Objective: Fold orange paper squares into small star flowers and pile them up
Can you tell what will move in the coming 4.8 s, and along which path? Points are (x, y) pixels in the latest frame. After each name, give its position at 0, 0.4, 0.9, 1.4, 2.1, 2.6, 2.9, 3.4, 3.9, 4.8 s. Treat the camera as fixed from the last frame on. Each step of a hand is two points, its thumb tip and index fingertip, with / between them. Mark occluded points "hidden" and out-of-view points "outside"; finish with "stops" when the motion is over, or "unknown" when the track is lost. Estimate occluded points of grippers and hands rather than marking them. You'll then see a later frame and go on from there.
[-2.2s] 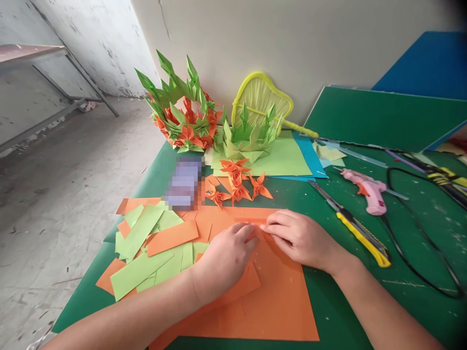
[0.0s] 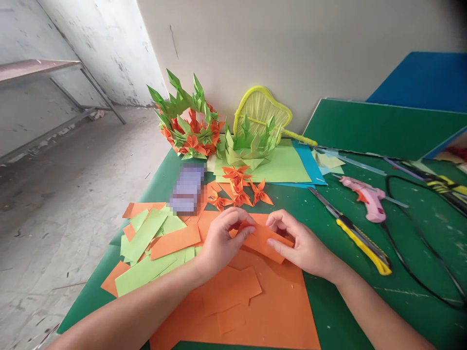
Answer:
small folded orange paper: (261, 241) (261, 244) (269, 241) (258, 233) (257, 232) (258, 224) (259, 226) (257, 229) (256, 238) (256, 234)
left hand: (250, 227)/(252, 227) (256, 229)/(255, 228) (236, 208)/(238, 211) (254, 223)/(254, 216) (257, 230)/(261, 221) (251, 236)/(267, 227) (262, 244)/(266, 229) (257, 237)/(261, 220) (256, 230)/(255, 233) (250, 224)/(248, 232)
right hand: (271, 240)/(269, 231) (262, 234)/(264, 239) (272, 225)/(283, 233) (276, 225)/(262, 219) (262, 241)/(258, 243) (265, 229)/(273, 234) (266, 228)/(275, 234) (266, 226)/(267, 228) (261, 233)/(264, 238) (267, 228)/(268, 231)

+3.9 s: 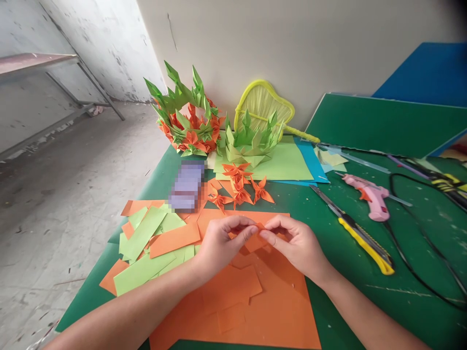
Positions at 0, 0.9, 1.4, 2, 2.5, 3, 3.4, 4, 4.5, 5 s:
small folded orange paper: (256, 236) (256, 232) (255, 229) (252, 240) (260, 231) (263, 230) (259, 228) (258, 226) (259, 232) (259, 227)
left hand: (256, 228)/(255, 232) (250, 223)/(248, 231) (246, 218)/(242, 228) (253, 225)/(250, 231) (250, 215)/(248, 215) (255, 225)/(244, 224) (249, 219)/(235, 220) (251, 235)/(255, 240) (252, 243)/(252, 250) (256, 241)/(251, 245)
right hand: (262, 232)/(265, 237) (268, 227)/(268, 230) (264, 228)/(268, 232) (257, 238)/(263, 247) (271, 220)/(273, 219) (279, 214)/(280, 216) (276, 237)/(265, 241) (275, 231)/(268, 234) (273, 247)/(269, 248) (269, 238)/(275, 247)

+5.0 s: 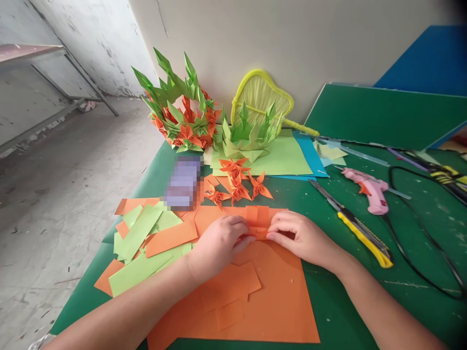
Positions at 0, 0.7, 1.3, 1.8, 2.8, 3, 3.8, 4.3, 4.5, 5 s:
left hand: (254, 237)/(249, 242) (250, 233)/(247, 239) (249, 230)/(245, 238) (245, 229)/(245, 231) (249, 228)/(251, 238) (246, 228)/(250, 238) (236, 236)/(239, 240) (239, 240)/(241, 241) stops
right hand: (267, 234)/(273, 244) (265, 231)/(274, 238) (266, 231)/(275, 237) (267, 230)/(269, 236) (266, 239)/(255, 240) (265, 241)/(250, 240) stops

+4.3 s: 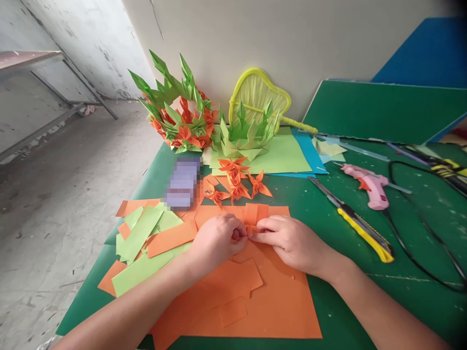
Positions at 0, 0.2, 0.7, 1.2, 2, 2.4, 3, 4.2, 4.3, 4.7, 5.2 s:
left hand: (240, 238)/(242, 240) (239, 238)/(243, 238) (238, 238)/(242, 239) (238, 236)/(238, 239) (237, 232)/(247, 235) (243, 231)/(245, 236) (246, 240)/(260, 239) (250, 233)/(254, 236) (249, 232)/(255, 233) stops
right hand: (265, 235)/(248, 239) (265, 235)/(248, 239) (265, 236)/(249, 240) (267, 235)/(249, 239) (268, 239)/(248, 240) (277, 234)/(271, 247) (260, 217)/(255, 200) (263, 212)/(259, 215) (264, 215)/(258, 219) (265, 223)/(259, 226) (266, 227)/(261, 229)

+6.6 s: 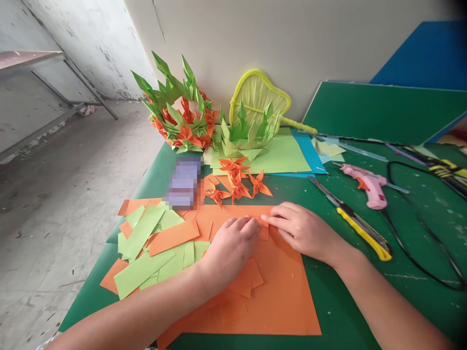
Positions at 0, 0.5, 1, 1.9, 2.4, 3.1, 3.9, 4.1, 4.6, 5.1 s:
small folded orange paper: (262, 229) (261, 229) (262, 227) (259, 225) (262, 223) (257, 217) (256, 223) (256, 227) (257, 230) (257, 231)
left hand: (247, 237)/(260, 229) (242, 240)/(257, 234) (244, 238)/(257, 228) (254, 236)/(255, 219) (246, 238)/(261, 232) (243, 226)/(253, 217) (247, 220)/(245, 212) (249, 223)/(247, 215) (254, 226)/(250, 219) (253, 227)/(250, 221)
right hand: (277, 222)/(262, 221) (273, 220)/(251, 216) (274, 217)/(258, 220) (260, 228)/(251, 210) (277, 213)/(270, 203) (272, 220)/(268, 193) (270, 224)/(262, 219) (266, 222)/(262, 221) stops

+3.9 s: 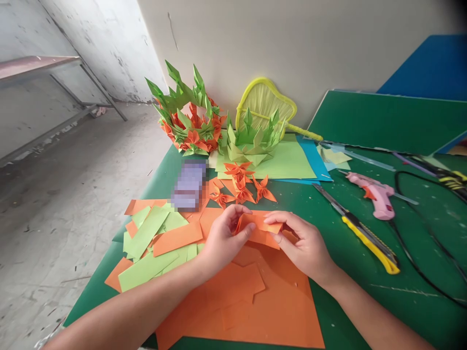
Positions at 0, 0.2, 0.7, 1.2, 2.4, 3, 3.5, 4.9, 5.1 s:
small folded orange paper: (260, 228) (260, 232) (261, 235) (261, 236) (260, 238) (255, 227) (252, 220) (253, 230) (255, 229)
left hand: (251, 225)/(249, 216) (253, 228)/(251, 220) (258, 231)/(254, 223) (257, 232)/(254, 225) (256, 237)/(252, 228) (248, 223)/(245, 213) (246, 216)/(239, 210) (254, 223)/(245, 217) (258, 230)/(246, 217)
right hand: (274, 230)/(266, 225) (271, 228)/(266, 226) (269, 224)/(268, 226) (269, 225)/(268, 227) (268, 235)/(272, 218) (262, 237)/(266, 222) (269, 227)/(266, 223) (272, 253)/(255, 266) (272, 250)/(262, 262)

